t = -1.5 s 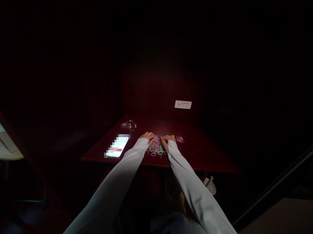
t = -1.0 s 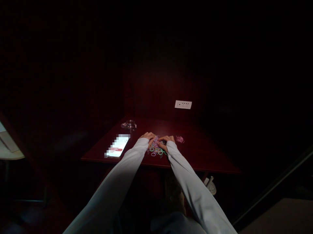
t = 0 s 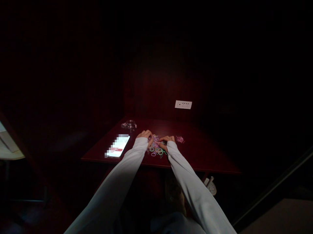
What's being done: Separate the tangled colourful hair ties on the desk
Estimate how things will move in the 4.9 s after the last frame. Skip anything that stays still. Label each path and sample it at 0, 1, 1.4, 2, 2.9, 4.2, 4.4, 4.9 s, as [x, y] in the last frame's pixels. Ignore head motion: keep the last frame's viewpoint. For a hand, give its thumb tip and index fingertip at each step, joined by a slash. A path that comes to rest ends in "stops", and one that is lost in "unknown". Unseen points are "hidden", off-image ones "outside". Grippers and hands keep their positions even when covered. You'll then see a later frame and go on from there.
pink hair tie: hidden [158, 142] [159, 142] [161, 138] [178, 137] hidden hidden hidden
left hand: [151, 138]/[152, 138] [156, 144]/[156, 143] [155, 142]/[156, 143] [156, 143]/[156, 143] [154, 138]/[155, 140] [154, 138]/[155, 139] stops
right hand: [158, 143]/[158, 142] [159, 143]/[158, 143] [159, 142]/[158, 142] [160, 136]/[160, 139] [179, 134]/[177, 137] [162, 136]/[160, 145] [157, 141]/[155, 146] [161, 137]/[157, 141]

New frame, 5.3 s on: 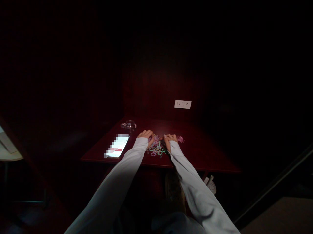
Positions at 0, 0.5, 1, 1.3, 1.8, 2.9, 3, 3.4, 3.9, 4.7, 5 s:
pink hair tie: hidden hidden hidden hidden hidden hidden hidden [160, 139] [167, 136] [175, 137] hidden
right hand: [163, 135]/[158, 139] [161, 137]/[157, 143] [162, 136]/[158, 141] [162, 136]/[158, 141] [162, 137]/[158, 141] [163, 136]/[159, 141] [163, 136]/[160, 141] [160, 139]/[160, 141] [168, 133]/[167, 137] [178, 133]/[174, 139] [171, 130]/[170, 145]

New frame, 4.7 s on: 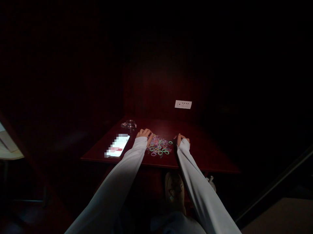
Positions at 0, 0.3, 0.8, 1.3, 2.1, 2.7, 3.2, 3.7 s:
right hand: [178, 133]/[174, 139] [172, 131]/[170, 145] [164, 135]/[166, 150] [167, 133]/[162, 142] [177, 130]/[169, 137] [163, 138]/[160, 141] [164, 136]/[164, 137] [164, 129]/[157, 132]

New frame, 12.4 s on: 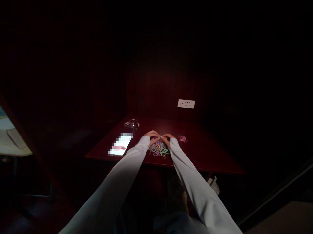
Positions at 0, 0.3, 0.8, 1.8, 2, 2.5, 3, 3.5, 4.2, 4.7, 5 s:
pink hair tie: [160, 136] [160, 136] [160, 137] [182, 135] [183, 136] hidden hidden hidden hidden hidden hidden
left hand: [160, 137]/[160, 138] [160, 137]/[160, 138] [160, 138]/[160, 138] [158, 140]/[158, 139] [158, 140]/[158, 139] [157, 140]/[157, 139] [158, 139]/[157, 139] [157, 139]/[158, 139] [155, 134]/[157, 136] [158, 143]/[158, 139] [156, 143]/[159, 139]
right hand: [160, 135]/[160, 139] [159, 135]/[159, 138] [160, 134]/[160, 137] [183, 130]/[182, 135] [185, 131]/[184, 136] [194, 131]/[187, 133] unknown

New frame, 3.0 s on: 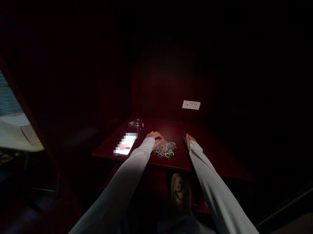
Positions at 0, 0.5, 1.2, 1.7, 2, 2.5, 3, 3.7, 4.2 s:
left hand: [162, 140]/[162, 140] [162, 140]/[162, 140] [159, 135]/[161, 137] [162, 144]/[163, 140] [161, 144]/[163, 140] [162, 144]/[164, 144] [161, 142]/[162, 143] [160, 138]/[163, 138] [152, 133]/[151, 136]

